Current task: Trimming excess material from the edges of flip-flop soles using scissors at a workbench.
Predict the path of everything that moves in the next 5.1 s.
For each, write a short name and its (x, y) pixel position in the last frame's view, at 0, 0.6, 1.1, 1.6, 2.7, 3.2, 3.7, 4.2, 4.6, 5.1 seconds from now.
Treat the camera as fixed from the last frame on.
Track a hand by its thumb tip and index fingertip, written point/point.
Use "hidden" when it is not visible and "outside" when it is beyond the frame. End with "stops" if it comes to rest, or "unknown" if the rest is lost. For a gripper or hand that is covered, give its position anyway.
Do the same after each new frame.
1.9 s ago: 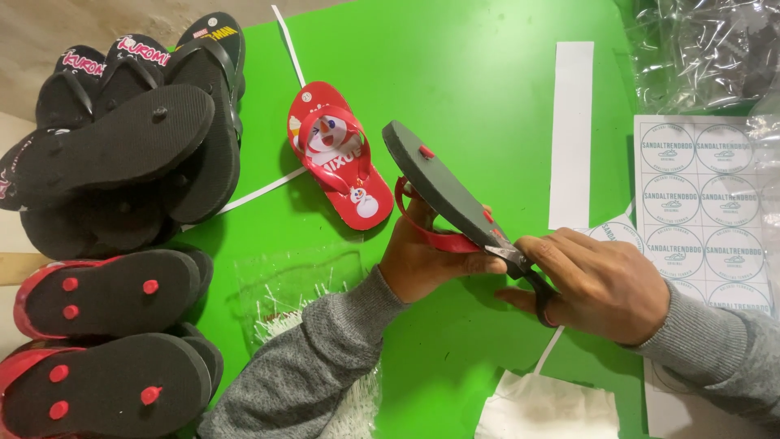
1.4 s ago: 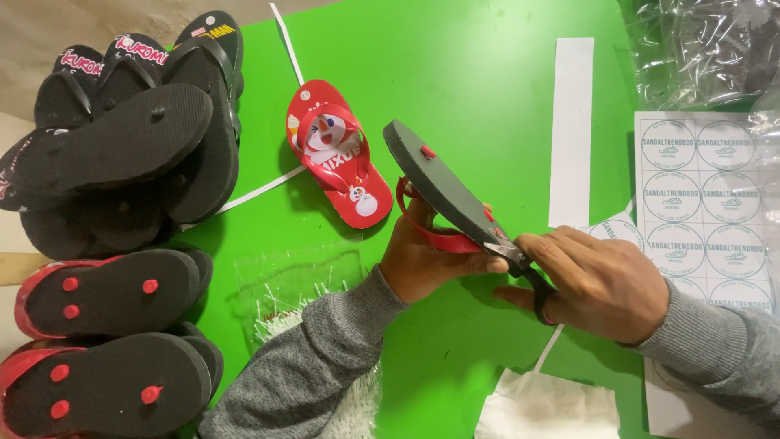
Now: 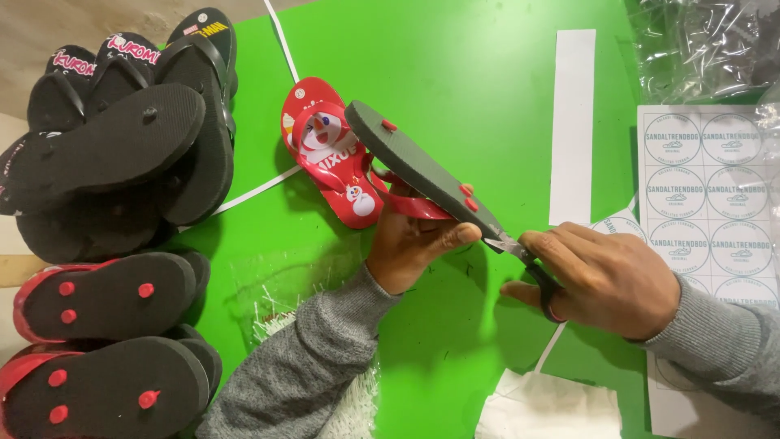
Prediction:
black-handled scissors: (526, 257) (530, 257) (528, 258) (529, 258) (527, 259) (530, 261) (539, 280) (543, 281) (542, 287) (541, 288)
left hand: (470, 229)/(465, 204) (469, 229)/(463, 201) (455, 210)/(459, 184) (468, 227)/(457, 185) (475, 233)/(460, 194) (478, 246)/(463, 192) (478, 247)/(456, 190) (474, 246)/(455, 191) (477, 250)/(459, 191) (477, 252)/(458, 191)
right hand: (511, 293)/(532, 250) (521, 279)/(539, 258) (508, 288)/(533, 247) (521, 268)/(539, 255) (514, 289)/(535, 255) (513, 292)/(524, 245) (509, 294)/(508, 240) (516, 284)/(507, 240) (512, 289)/(507, 242) (511, 292)/(505, 243)

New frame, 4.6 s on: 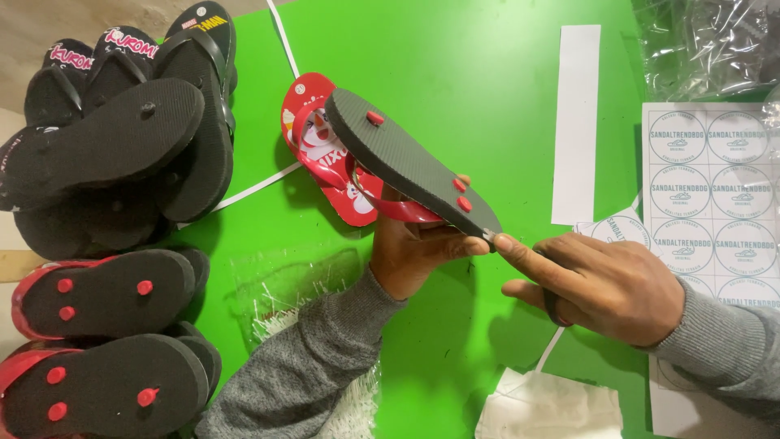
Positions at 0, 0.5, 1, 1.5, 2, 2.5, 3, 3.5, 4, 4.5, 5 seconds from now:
black-soled flip-flop with red straps: (411, 166) (415, 169) (415, 169) (414, 166) (421, 161) (432, 158) (440, 163) (436, 162) (427, 158) (428, 157) (453, 167)
black-handled scissors: (544, 285) (543, 287) (546, 287) (547, 283) (531, 261) stops
left hand: (478, 248)/(460, 188) (478, 251)/(460, 188) (480, 248)/(457, 192) (477, 241)/(451, 184) (459, 220)/(442, 172) (457, 217)/(440, 158) (466, 222)/(437, 159) (468, 225)/(432, 157) (473, 225)/(417, 143) (469, 219)/(418, 145) (455, 215)/(437, 151)
right hand: (513, 288)/(509, 241) (512, 291)/(507, 242) (513, 290)/(506, 241) (517, 279)/(508, 234) (511, 286)/(520, 232) (520, 271)/(518, 231) (506, 286)/(522, 234) (508, 282)/(525, 240) (514, 276)/(523, 241) (516, 273)/(525, 235) (508, 269)/(528, 237)

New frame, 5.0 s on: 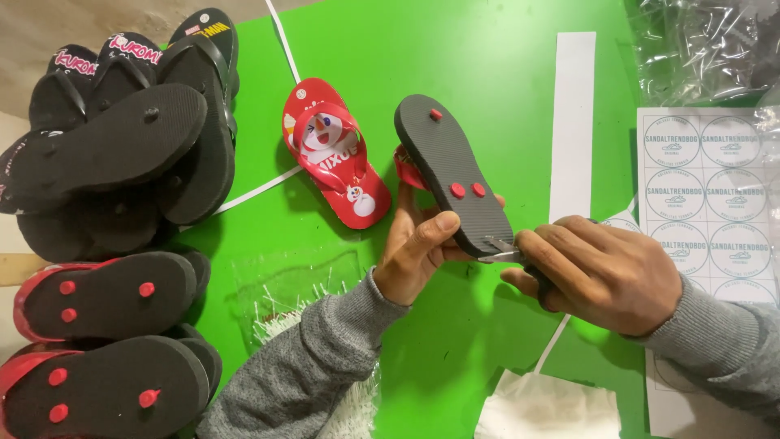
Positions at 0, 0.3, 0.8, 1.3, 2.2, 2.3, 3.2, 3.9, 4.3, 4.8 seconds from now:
left hand: (454, 218)/(436, 155) (454, 216)/(428, 151) (459, 217)/(440, 159) (463, 219)/(438, 160) (438, 206)/(433, 151) (441, 209)/(431, 149) (449, 211)/(455, 160) (449, 210)/(463, 169) stops
right hand: (507, 272)/(526, 240) (519, 266)/(527, 239) (509, 269)/(524, 237) (514, 265)/(533, 247) (509, 270)/(529, 242) (511, 269)/(529, 240) (511, 268)/(526, 233) (518, 261)/(528, 233) (510, 264)/(525, 232) (535, 250)/(531, 229)

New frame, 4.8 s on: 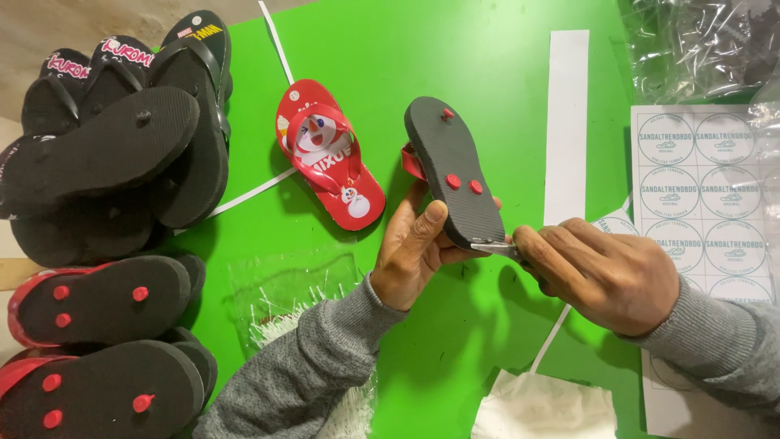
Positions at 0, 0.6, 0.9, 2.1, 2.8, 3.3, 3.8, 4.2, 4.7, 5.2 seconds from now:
black-soled flip-flop with red straps: (453, 171) (452, 171) (448, 173) (465, 176) (462, 171) (513, 184) (534, 181) (514, 206) (468, 235) (445, 216)
black-handled scissors: (516, 252) (518, 251) (519, 251) (514, 257) (512, 255) (531, 260) (556, 244) (563, 252) (557, 258) (546, 255)
left hand: (442, 209)/(459, 171) (443, 210)/(457, 170) (423, 199)/(453, 165) (436, 208)/(469, 177) (437, 209)/(464, 171) (441, 208)/(485, 197) (460, 214)/(477, 250) (478, 287)/(463, 184) (414, 237)/(427, 200) (416, 231)/(420, 183)
right hand: (529, 250)/(525, 229) (521, 254)/(526, 235) (510, 260)/(524, 238) (519, 245)/(526, 239) (524, 247)/(526, 234) (525, 257)/(518, 228) (538, 230)/(548, 209) (529, 241)/(546, 219) (523, 307)/(543, 231) (540, 251)/(542, 234)

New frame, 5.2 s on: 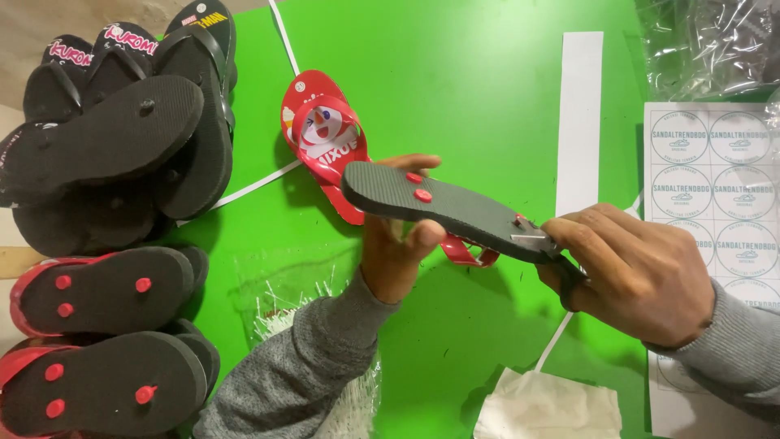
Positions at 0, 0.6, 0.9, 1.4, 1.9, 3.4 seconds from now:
black-soled flip-flop with red straps: (451, 212) (428, 195) (424, 186) (430, 185) (433, 185) (439, 192)
black-handled scissors: (552, 254) (545, 256) (541, 259) (533, 261) (533, 264) (533, 267)
left hand: (423, 226)/(426, 177) (461, 245)/(430, 159) (460, 241)/(430, 146) (459, 238)/(435, 160) (468, 243)/(438, 165) (483, 254)/(445, 171)
right hand: (546, 249)/(549, 231) (523, 281)/(539, 236) (520, 281)/(535, 241) (521, 277)/(529, 241) (519, 284)/(539, 251) (521, 290)/(539, 254)

